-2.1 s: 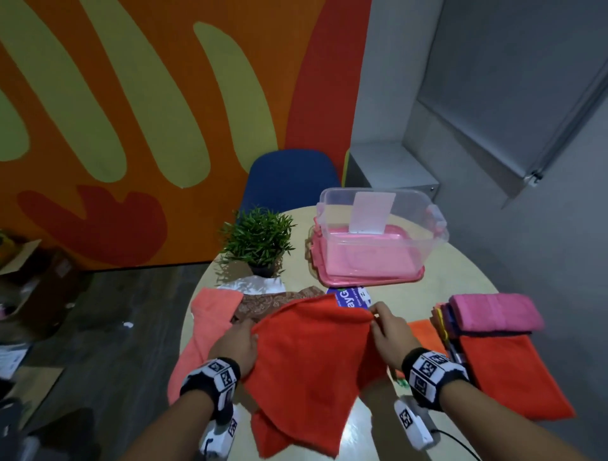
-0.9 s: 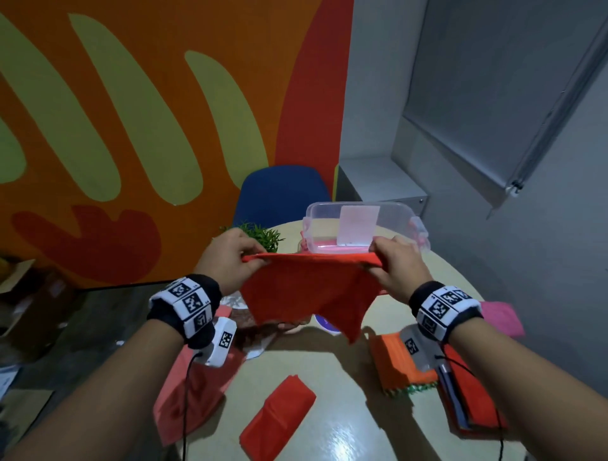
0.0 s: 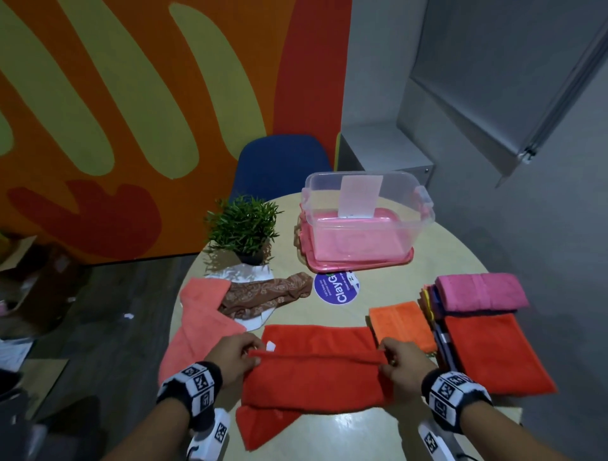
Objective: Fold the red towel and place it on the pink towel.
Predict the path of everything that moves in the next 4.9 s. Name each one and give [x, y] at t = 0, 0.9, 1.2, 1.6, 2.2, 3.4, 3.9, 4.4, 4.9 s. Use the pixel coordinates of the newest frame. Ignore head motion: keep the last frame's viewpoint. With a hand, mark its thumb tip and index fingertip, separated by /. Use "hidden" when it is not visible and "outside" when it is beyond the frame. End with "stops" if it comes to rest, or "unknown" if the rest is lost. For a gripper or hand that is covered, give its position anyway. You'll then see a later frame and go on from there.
red towel: [318, 369] [317, 356] [319, 357] [322, 350] [321, 325] [339, 373] [340, 359] [338, 352] [335, 353]
left hand: [257, 361]/[263, 356] [273, 334]/[274, 317] [274, 342]/[274, 331] [301, 329]/[307, 312] [288, 319]/[288, 312] [316, 390]/[320, 385] [315, 362]/[318, 319] [312, 352]/[321, 331] [316, 369]/[313, 334]
right hand: [384, 368]/[381, 361] [368, 337]/[366, 314] [365, 343]/[365, 316] [336, 334]/[333, 301] [335, 296]/[330, 288] [369, 396]/[372, 391] [365, 348]/[364, 331] [366, 341]/[360, 338] [358, 354]/[353, 341]

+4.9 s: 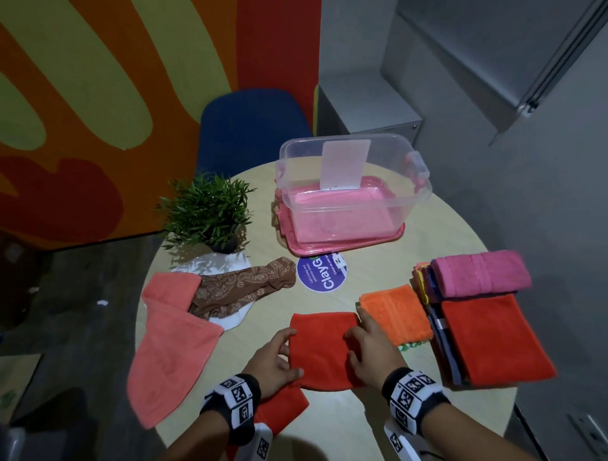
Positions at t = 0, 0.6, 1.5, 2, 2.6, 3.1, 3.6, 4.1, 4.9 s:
red towel: [324, 351] [321, 351] [319, 353] [322, 354] [319, 356] [323, 374] [362, 307] [461, 313] [482, 333]
left hand: [304, 371]/[299, 331] [278, 398]/[281, 363] [297, 363]/[295, 356] [322, 377]/[314, 332] [313, 379]/[300, 322] [311, 355]/[304, 345] [356, 297]/[353, 284] [444, 313]/[458, 307] [491, 348]/[487, 315]
right hand: [349, 351]/[343, 335] [342, 393]/[331, 360] [343, 379]/[329, 362] [333, 378]/[329, 330] [334, 382]/[332, 321] [331, 398]/[335, 342] [375, 326]/[376, 287] [501, 312]/[517, 288] [524, 337]/[516, 308]

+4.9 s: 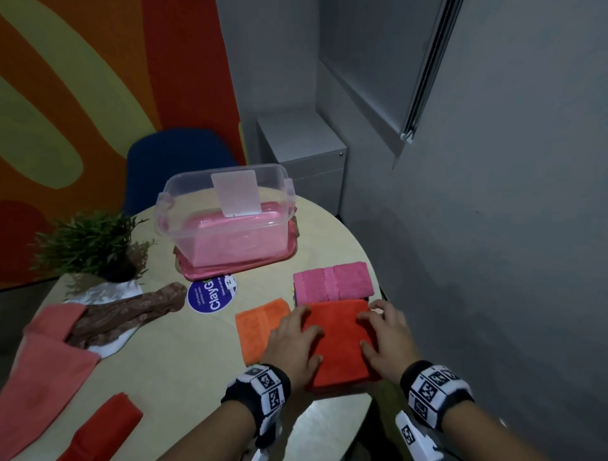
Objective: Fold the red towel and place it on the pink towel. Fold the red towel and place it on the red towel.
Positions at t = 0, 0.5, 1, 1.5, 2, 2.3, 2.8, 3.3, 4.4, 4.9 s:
red towel: [103, 430] [103, 430] [103, 430] [103, 430] outside outside [44, 404] [66, 421] [82, 377] [87, 394]
left hand: [324, 354]/[325, 324] [328, 375]/[326, 325] [329, 370]/[326, 322] [226, 372]/[233, 355] [78, 460]/[85, 430] outside [64, 373]/[59, 371] [100, 382]/[83, 373] [134, 369]/[139, 323] [125, 349]/[129, 336]
right hand: [360, 342]/[357, 315] [351, 358]/[344, 326] [352, 357]/[344, 326] [273, 353]/[269, 348] [122, 430]/[114, 399] [120, 438]/[115, 416] [131, 348]/[128, 342] [140, 344]/[138, 349] [94, 285]/[92, 286] [76, 312]/[96, 304]

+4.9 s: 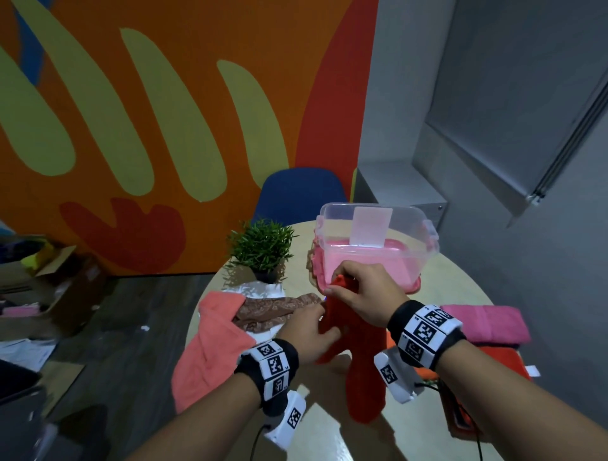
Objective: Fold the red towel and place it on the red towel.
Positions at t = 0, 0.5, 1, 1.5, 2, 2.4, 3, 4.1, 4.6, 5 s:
red towel: [359, 347] [324, 327] [315, 336] [318, 413] [315, 391] [312, 383] [308, 385] [321, 355] [319, 285] [330, 376]
left hand: [343, 327]/[336, 319] [279, 300]/[287, 299] [259, 364]/[268, 363] [252, 421]/[252, 425] [262, 362]/[264, 361] [266, 352]/[269, 351] [264, 349]/[265, 353] [299, 340]/[297, 336] [291, 291]/[303, 282] [303, 406]/[310, 410]
right hand: [326, 288]/[336, 284] [388, 278]/[386, 278] [386, 363]/[385, 364] [389, 423]/[387, 425] [375, 362]/[375, 361] [367, 374]/[357, 356] [355, 362]/[350, 359] [326, 319]/[325, 313] [352, 280]/[349, 271] [363, 404]/[362, 405]

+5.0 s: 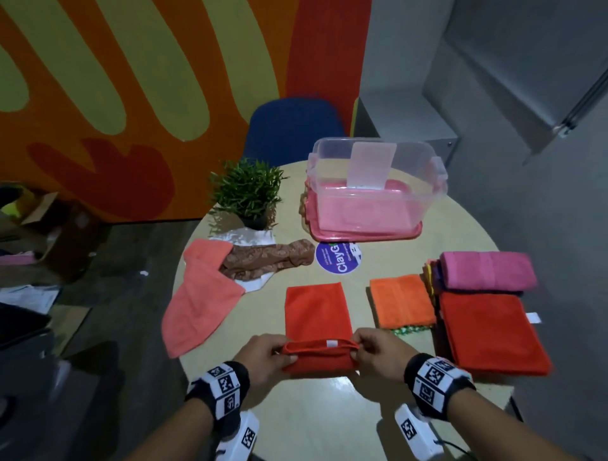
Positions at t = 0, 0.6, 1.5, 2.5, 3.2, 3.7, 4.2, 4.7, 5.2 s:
red towel: [319, 328] [320, 353] [319, 354] [314, 352] [318, 353] [316, 355] [330, 323] [425, 284] [477, 333]
left hand: [292, 357]/[298, 361] [290, 332]/[293, 331] [303, 339]/[302, 313] [291, 372]/[298, 314] [290, 371]/[298, 313] [298, 329]/[284, 321] [336, 293]/[337, 279] [445, 246]/[451, 220] [479, 324]/[485, 304]
right hand: [353, 354]/[353, 355] [347, 328]/[348, 327] [330, 338]/[331, 305] [331, 363]/[331, 321] [329, 370]/[329, 323] [332, 345]/[345, 316] [340, 329]/[348, 298] [464, 291]/[479, 253] [537, 327]/[549, 320]

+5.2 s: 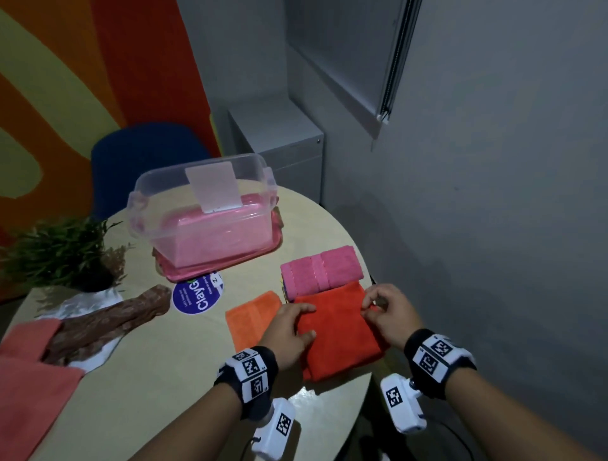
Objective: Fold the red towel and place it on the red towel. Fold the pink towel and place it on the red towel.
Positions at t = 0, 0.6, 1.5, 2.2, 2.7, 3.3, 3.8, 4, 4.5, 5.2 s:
red towel: [337, 329] [333, 330] [329, 335] [346, 320] stops
salmon pink towel: [30, 385] [30, 385] [30, 385] [30, 385] [28, 392] [42, 405] [29, 403] [34, 354] [133, 354] [157, 447]
left hand: [313, 331]/[317, 308] [307, 334]/[307, 302] [322, 353]/[315, 310] [174, 383]/[182, 372] [48, 447]/[57, 408] [42, 451]/[61, 433] [2, 410]/[4, 402] outside [1, 403]/[37, 377] outside
right hand: [364, 315]/[364, 309] [355, 317]/[352, 306] [341, 345]/[337, 309] [229, 362]/[226, 357] [97, 411]/[99, 399] [91, 427]/[84, 419] [62, 348]/[54, 355] [81, 281]/[84, 285] [179, 320]/[176, 327] [235, 407]/[217, 405]

